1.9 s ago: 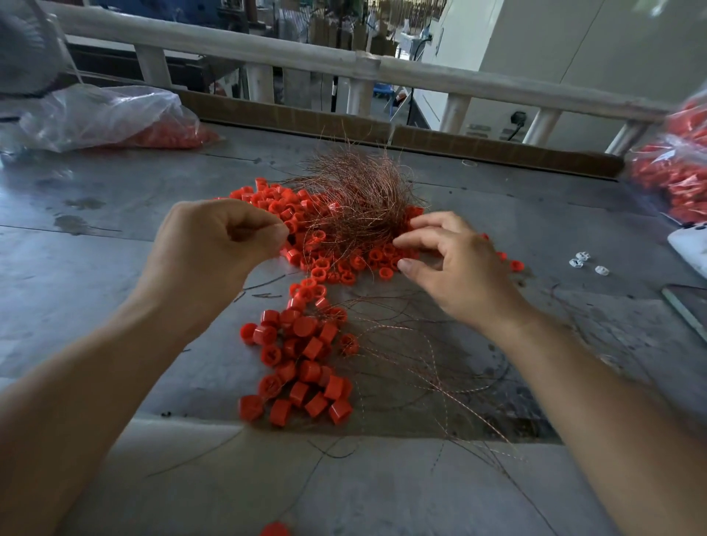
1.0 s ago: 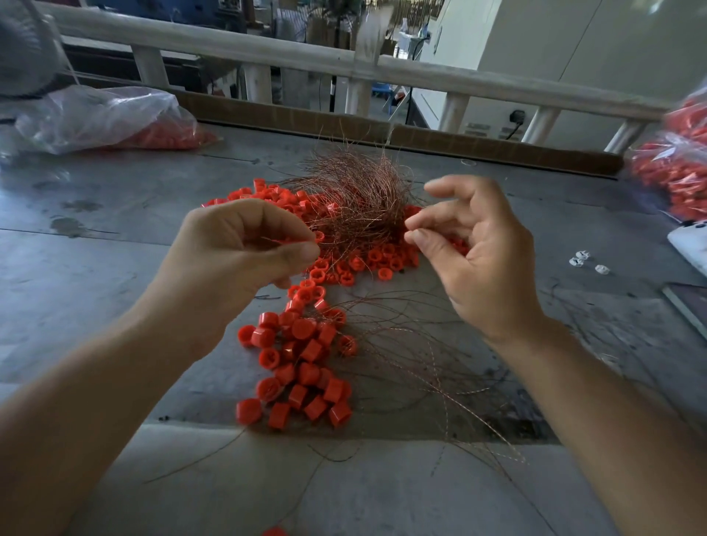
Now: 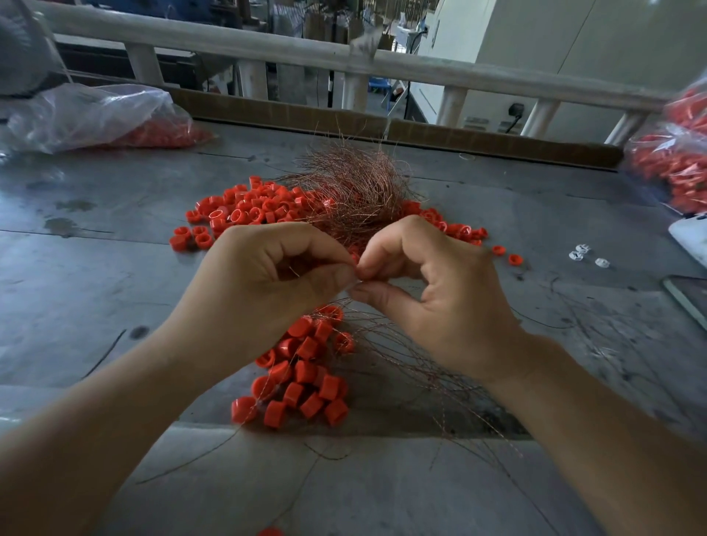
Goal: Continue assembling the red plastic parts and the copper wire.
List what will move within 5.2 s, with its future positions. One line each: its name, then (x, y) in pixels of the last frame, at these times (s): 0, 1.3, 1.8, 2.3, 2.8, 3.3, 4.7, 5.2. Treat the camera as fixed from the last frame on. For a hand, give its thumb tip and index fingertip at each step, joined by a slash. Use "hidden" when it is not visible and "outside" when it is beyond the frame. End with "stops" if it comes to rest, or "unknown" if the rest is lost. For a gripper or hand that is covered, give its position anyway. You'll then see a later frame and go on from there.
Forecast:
thin twisted copper wire: (337, 301) (365, 270) (369, 265) (369, 264) (371, 267) (374, 268) (397, 248) (389, 271)
left hand: (359, 279)/(369, 268) (361, 290)/(376, 249) (344, 274)/(366, 231) (343, 280)/(373, 238) (358, 286)/(372, 241) (351, 277)/(366, 238) unknown
right hand: (347, 287)/(356, 259) (368, 258)/(371, 257) (369, 260)/(367, 262) (367, 262)/(364, 261) (370, 267)/(361, 265) (377, 261)/(356, 254) (440, 236)/(460, 244) (413, 261)/(411, 245)

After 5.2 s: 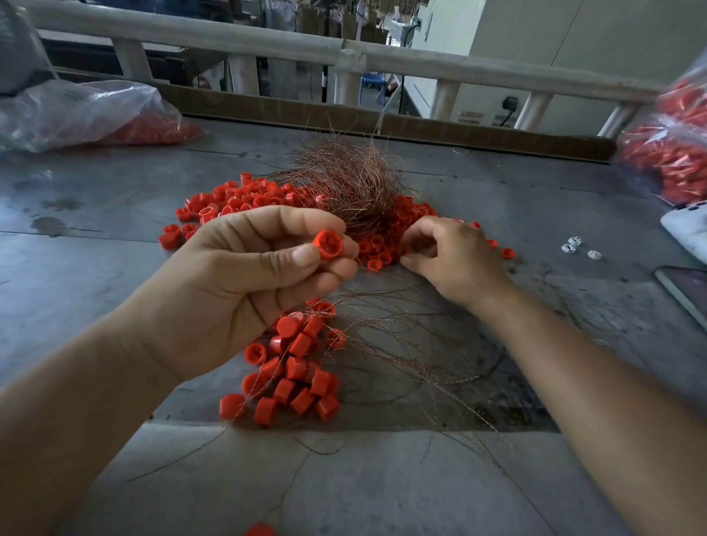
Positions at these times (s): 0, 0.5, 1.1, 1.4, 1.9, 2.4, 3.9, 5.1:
red plastic cap: hidden (331, 253) (334, 260) (332, 260) (324, 258) (323, 263) (333, 281) (345, 299)
thin twisted copper wire: (374, 264) (360, 297) (356, 296) (355, 298) (348, 300) (339, 309) (353, 322) (369, 351)
small red plastic plug: hidden (442, 222) (377, 246) (376, 244) (360, 243) (336, 261) (341, 280) hidden
right hand: (400, 254)/(398, 238) (434, 216)/(429, 207) (382, 230)/(360, 249) (380, 237)/(356, 236) (360, 253)/(343, 237) (328, 275)/(325, 244) (331, 291)/(333, 268) (328, 301)/(329, 302)

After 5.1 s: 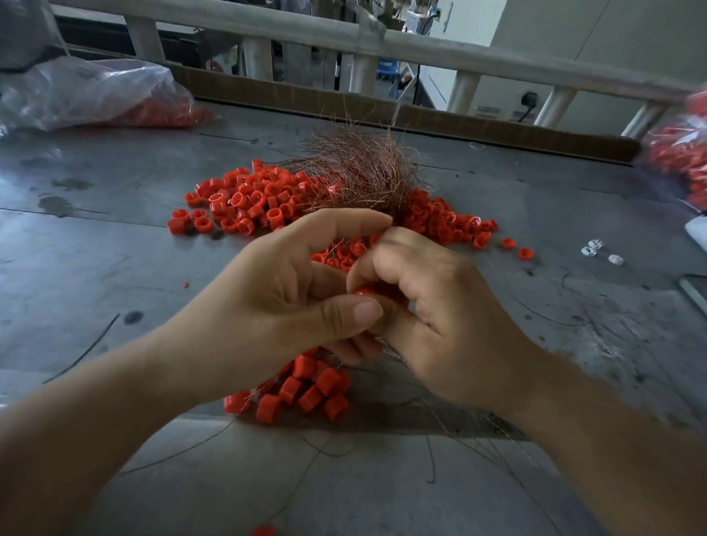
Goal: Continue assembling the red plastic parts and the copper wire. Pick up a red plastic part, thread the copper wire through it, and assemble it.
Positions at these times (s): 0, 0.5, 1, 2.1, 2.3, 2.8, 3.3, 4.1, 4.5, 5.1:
red plastic cap: (365, 294) (329, 261) (295, 228) hidden hidden hidden hidden hidden hidden hidden
thin twisted copper wire: (389, 351) (379, 342) (370, 250) (359, 303) hidden hidden hidden hidden hidden hidden
left hand: (386, 313)/(403, 220) (360, 266)/(381, 210) (295, 230)/(323, 195) (242, 232)/(246, 199) (251, 239)/(257, 209) (244, 223)/(251, 220) (288, 229)/(289, 212) (294, 233)/(302, 218) (296, 238)/(304, 220) (298, 242)/(307, 224)
right hand: (345, 296)/(346, 297) (324, 300)/(330, 241) (374, 248)/(362, 244) (342, 287)/(364, 301) (352, 279)/(372, 296) (396, 240)/(408, 262) (409, 241)/(391, 221) (410, 224)/(402, 209) (394, 219)/(393, 190) (385, 235)/(380, 197)

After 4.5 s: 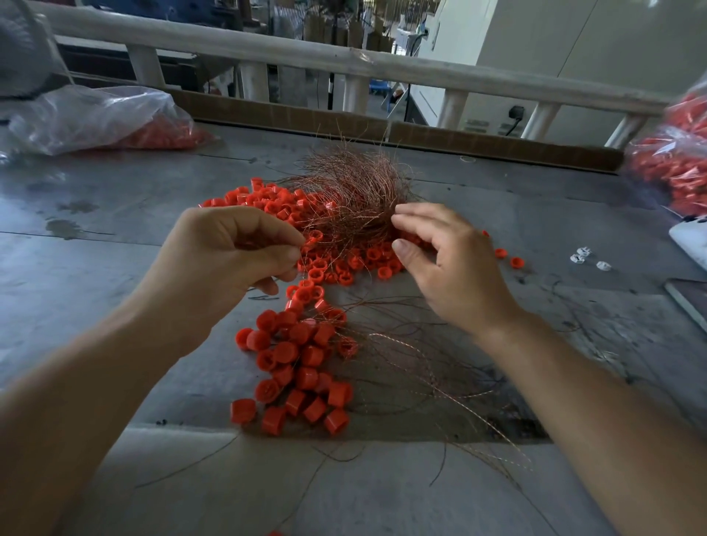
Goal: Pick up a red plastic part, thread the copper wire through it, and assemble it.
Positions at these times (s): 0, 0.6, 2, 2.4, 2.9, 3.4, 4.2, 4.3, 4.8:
red plastic cap: hidden hidden hidden hidden (334, 254) (334, 254) (340, 253) (345, 255) (351, 264)
thin twisted copper wire: hidden hidden (345, 302) (349, 265) (368, 243) (371, 243) (371, 253) (365, 264) (367, 270)
left hand: (299, 257)/(307, 241) (302, 261)/(310, 245) (390, 313)/(382, 291) (355, 272)/(371, 260) (340, 287)/(368, 223) (336, 277)/(356, 249) (350, 282)/(368, 226) (351, 291)/(372, 227) (346, 291)/(380, 236)
right hand: (392, 236)/(390, 209) (383, 251)/(377, 215) (347, 264)/(347, 226) (349, 274)/(351, 222) (386, 241)/(378, 242) (385, 240)/(375, 242) (372, 248)/(376, 248) (365, 262)/(367, 263) (366, 268)/(364, 272)

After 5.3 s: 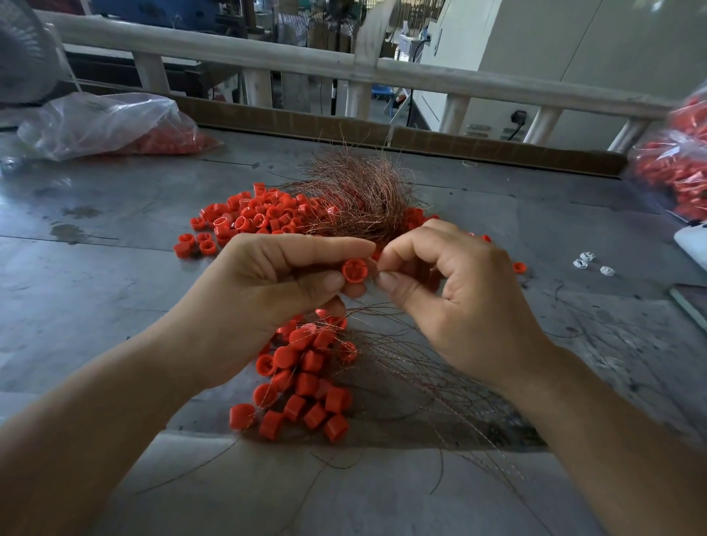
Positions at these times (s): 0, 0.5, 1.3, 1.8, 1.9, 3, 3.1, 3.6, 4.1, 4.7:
red plastic cap: (355, 271) (355, 260) (352, 271) (355, 280) (356, 280) (350, 273) (351, 272) (351, 283) (354, 289) (360, 296)
thin twisted copper wire: (372, 275) (378, 273) (410, 265) (383, 314) (383, 315) (372, 309) (371, 309) (373, 334) (376, 339) (383, 347)
small red plastic plug: hidden hidden hidden hidden hidden (386, 255) (376, 262) (360, 282) (362, 288) (367, 295)
left hand: (341, 288)/(381, 240) (339, 288)/(374, 247) (351, 285)/(373, 253) (355, 288)/(376, 260) (356, 293)/(375, 261) (340, 294)/(364, 277) (342, 291)/(367, 277) (351, 301)/(377, 273) (353, 309)/(380, 279) (357, 324)/(383, 295)
right hand: (373, 275)/(372, 279) (378, 274)/(398, 254) (434, 249)/(450, 274) (410, 256)/(411, 256) (414, 257)/(414, 261) (388, 274)/(370, 243) (374, 281)/(360, 244) (349, 299)/(348, 267) (352, 302)/(348, 273) (352, 309)/(352, 280)

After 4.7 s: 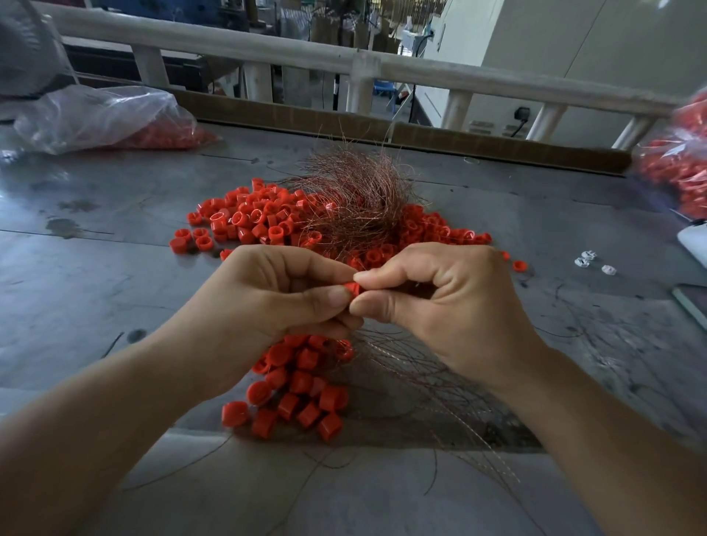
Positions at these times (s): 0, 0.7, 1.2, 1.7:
red plastic cap: (351, 291) (363, 297) (366, 298) (288, 262)
thin twisted copper wire: (373, 343) (386, 363) (386, 367) (374, 268)
left hand: (346, 318)/(375, 289) (379, 307)/(389, 240) (375, 308)/(387, 239) (283, 269)/(319, 242)
right hand: (343, 304)/(344, 275) (334, 301)/(339, 302) (329, 303)/(333, 300) (377, 266)/(374, 274)

